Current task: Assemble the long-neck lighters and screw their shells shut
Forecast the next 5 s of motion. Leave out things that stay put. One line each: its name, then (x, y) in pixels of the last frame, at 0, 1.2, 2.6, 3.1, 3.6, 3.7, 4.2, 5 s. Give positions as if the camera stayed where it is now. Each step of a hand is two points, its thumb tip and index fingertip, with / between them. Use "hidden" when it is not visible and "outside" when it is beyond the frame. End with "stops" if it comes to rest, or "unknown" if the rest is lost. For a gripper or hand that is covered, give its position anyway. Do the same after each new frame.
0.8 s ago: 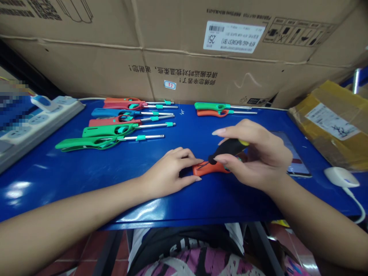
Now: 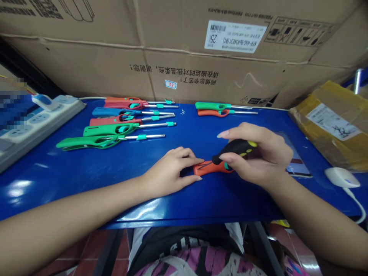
black and yellow screwdriver: (231, 150) (228, 152) (224, 150) (221, 148) (221, 150) (223, 153) (224, 160) (224, 152)
orange long-neck lighter: (214, 167) (212, 168) (216, 166) (215, 165) (216, 166) (206, 168) stops
right hand: (221, 156)/(219, 135) (216, 162)/(215, 137) (226, 157)/(213, 136) (223, 161)/(210, 135) (223, 163)/(210, 138) (212, 165)/(210, 142) (213, 174)/(210, 150) (215, 164)/(210, 136)

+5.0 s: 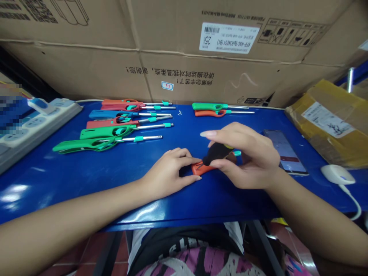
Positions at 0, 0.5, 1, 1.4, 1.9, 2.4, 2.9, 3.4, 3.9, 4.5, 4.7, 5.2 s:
black and yellow screwdriver: (217, 153) (219, 153) (215, 155) (214, 152) (254, 126) (210, 147) (219, 128) (218, 133) (219, 131) (213, 137) (217, 132) (221, 132)
orange long-neck lighter: (205, 168) (202, 168) (199, 168) (201, 167) (214, 161) (196, 144) (206, 125) (206, 124) (211, 120) (211, 118) stops
green lighter shell half: (86, 143) (86, 143) (86, 143) (86, 143) (86, 143) (86, 143) (28, 150) (77, 153) (162, 161) (170, 169) (169, 169) (188, 174)
green lighter shell half: (96, 149) (96, 149) (96, 149) (96, 149) (96, 149) (96, 149) (126, 154) (148, 158) (164, 161) (176, 173) (176, 172) (192, 173)
metal lighter neck with wires: (141, 139) (141, 139) (141, 139) (141, 139) (141, 139) (141, 139) (143, 140) (181, 156) (199, 169) (222, 173) (222, 173) (235, 169)
left hand: (201, 178)/(201, 168) (201, 177)/(201, 169) (201, 177)/(201, 170) (201, 176)/(202, 168) (195, 173)/(200, 159) (185, 149)/(185, 139) (136, 143)/(143, 139) (174, 155)/(185, 148) (169, 159)/(183, 152) (163, 175)/(172, 155) (163, 172)/(167, 163) (180, 173)/(183, 164)
right hand: (210, 164)/(203, 137) (205, 165)/(205, 144) (202, 169)/(202, 145) (207, 163)/(202, 142) (247, 127)/(247, 103) (205, 150)/(197, 139) (213, 128)/(213, 123) (213, 132)/(210, 124) (214, 130)/(215, 122) (210, 137)/(204, 126) (213, 132)/(209, 123) (215, 131)/(214, 121)

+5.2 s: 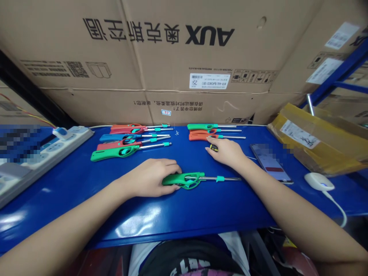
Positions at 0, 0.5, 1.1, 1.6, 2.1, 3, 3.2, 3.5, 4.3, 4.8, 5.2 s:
black and yellow screwdriver: (214, 148) (216, 148) (205, 158) (198, 156) (202, 156) stops
green lighter shell half: (179, 179) (179, 179) (184, 180) (186, 172) (188, 172) (188, 167) (189, 168) (190, 153) (189, 194) stops
green lighter shell half: (187, 185) (186, 184) (192, 186) (190, 189) (190, 187) (192, 182) (191, 185) (193, 185) (190, 170) (187, 165) (185, 163)
metal lighter neck with wires: (221, 179) (221, 178) (221, 177) (220, 181) (206, 183) (200, 172) (202, 173) (208, 171) (206, 162) (204, 164) (205, 172)
translucent lighter fuel tank: hidden hidden hidden (179, 189) (177, 187) (179, 179) (179, 184) (179, 182) (177, 171) (174, 168) (178, 177)
teal lighter trigger: hidden hidden (197, 184) (201, 187) (197, 186) (203, 183) (203, 185) (203, 188) (200, 172) (198, 165) (196, 167)
left hand: (177, 187)/(181, 178) (174, 185)/(179, 178) (178, 189)/(176, 183) (178, 169)/(182, 165) (182, 192)/(177, 185) (181, 182)/(181, 175) (183, 191)/(184, 176) (182, 191)/(185, 179) (180, 174)/(182, 170) (178, 170)/(177, 168) (182, 179)/(183, 174)
right hand: (208, 148)/(207, 139) (209, 146)/(212, 137) (201, 160)/(197, 157) (200, 163)/(198, 165) (198, 188)/(201, 184) (199, 169)/(197, 168) (199, 168)/(198, 165) (203, 153)/(204, 153) (209, 162)/(214, 165) (209, 165)/(210, 167) (202, 165)/(204, 166)

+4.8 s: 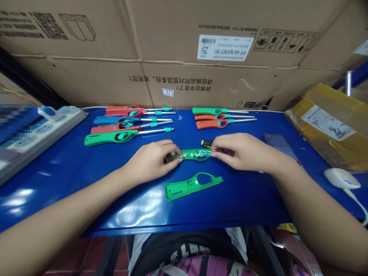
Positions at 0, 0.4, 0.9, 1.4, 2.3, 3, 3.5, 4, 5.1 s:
green lighter shell half: (191, 186) (191, 186) (191, 186) (191, 186) (191, 186) (191, 186) (191, 186) (192, 184) (190, 171)
metal lighter neck with wires: (210, 153) (210, 163) (221, 165) (217, 164) (216, 165) (199, 168) (206, 164) (213, 164) (212, 160)
translucent lighter fuel tank: (175, 157) (180, 167) (185, 172) (181, 172) (184, 170) (186, 169) (175, 170) (183, 167) (183, 167)
teal lighter trigger: (202, 154) (201, 156) (211, 158) (207, 156) hidden hidden (207, 160) (210, 159) (206, 174)
left hand: (180, 160)/(180, 156) (184, 169)/(186, 164) (184, 191)/(178, 183) (181, 165)/(185, 161) (183, 173)/(187, 169) (187, 172)/(191, 169) (181, 172)/(183, 167) (184, 196)/(179, 182) (180, 180)/(181, 168)
right hand: (216, 155)/(217, 158) (208, 155)/(209, 155) (220, 158)/(223, 160) (215, 156)/(220, 159) (210, 169)/(214, 168) (199, 170)/(198, 168) (212, 164)/(213, 161) (219, 166)/(224, 164) (218, 169)/(218, 173)

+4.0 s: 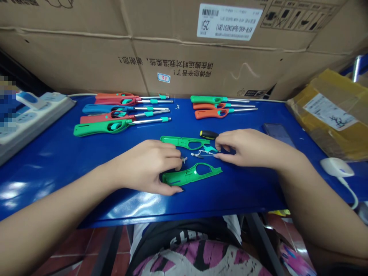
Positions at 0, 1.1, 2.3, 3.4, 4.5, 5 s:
green lighter shell half: (190, 175) (188, 162) (187, 161) (190, 159) stops
metal lighter neck with wires: (212, 155) (211, 150) (218, 159) (218, 155) (215, 159) (208, 159)
teal lighter trigger: (209, 150) (205, 164) (202, 172) stops
left hand: (182, 186)/(177, 173) (178, 170)/(179, 159) (177, 170)/(177, 159) (185, 165)/(187, 156) (184, 158)/(190, 156) (183, 156)/(190, 154)
right hand: (218, 157)/(223, 154) (217, 160)/(217, 163) (228, 158)/(225, 164) (225, 157)/(223, 156) (225, 158)/(226, 162) (212, 162)/(207, 164)

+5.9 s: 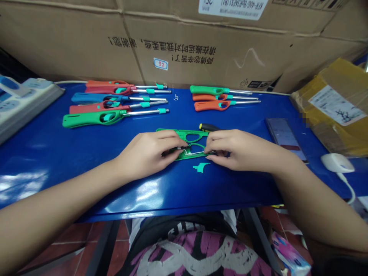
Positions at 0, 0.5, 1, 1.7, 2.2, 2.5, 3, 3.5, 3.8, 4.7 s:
translucent lighter fuel tank: (175, 149) (176, 148) (179, 147) (179, 146) (180, 146) (181, 145) (182, 144) (181, 145) (180, 146) (176, 150)
right hand: (210, 158)/(208, 159) (210, 155)/(208, 155) (210, 156)/(207, 158) (209, 156)/(205, 157) (207, 155)/(205, 155) (203, 157)/(198, 155) (201, 158)/(196, 155) (201, 155)/(199, 153) (202, 154)/(202, 154) (217, 146)/(216, 149)

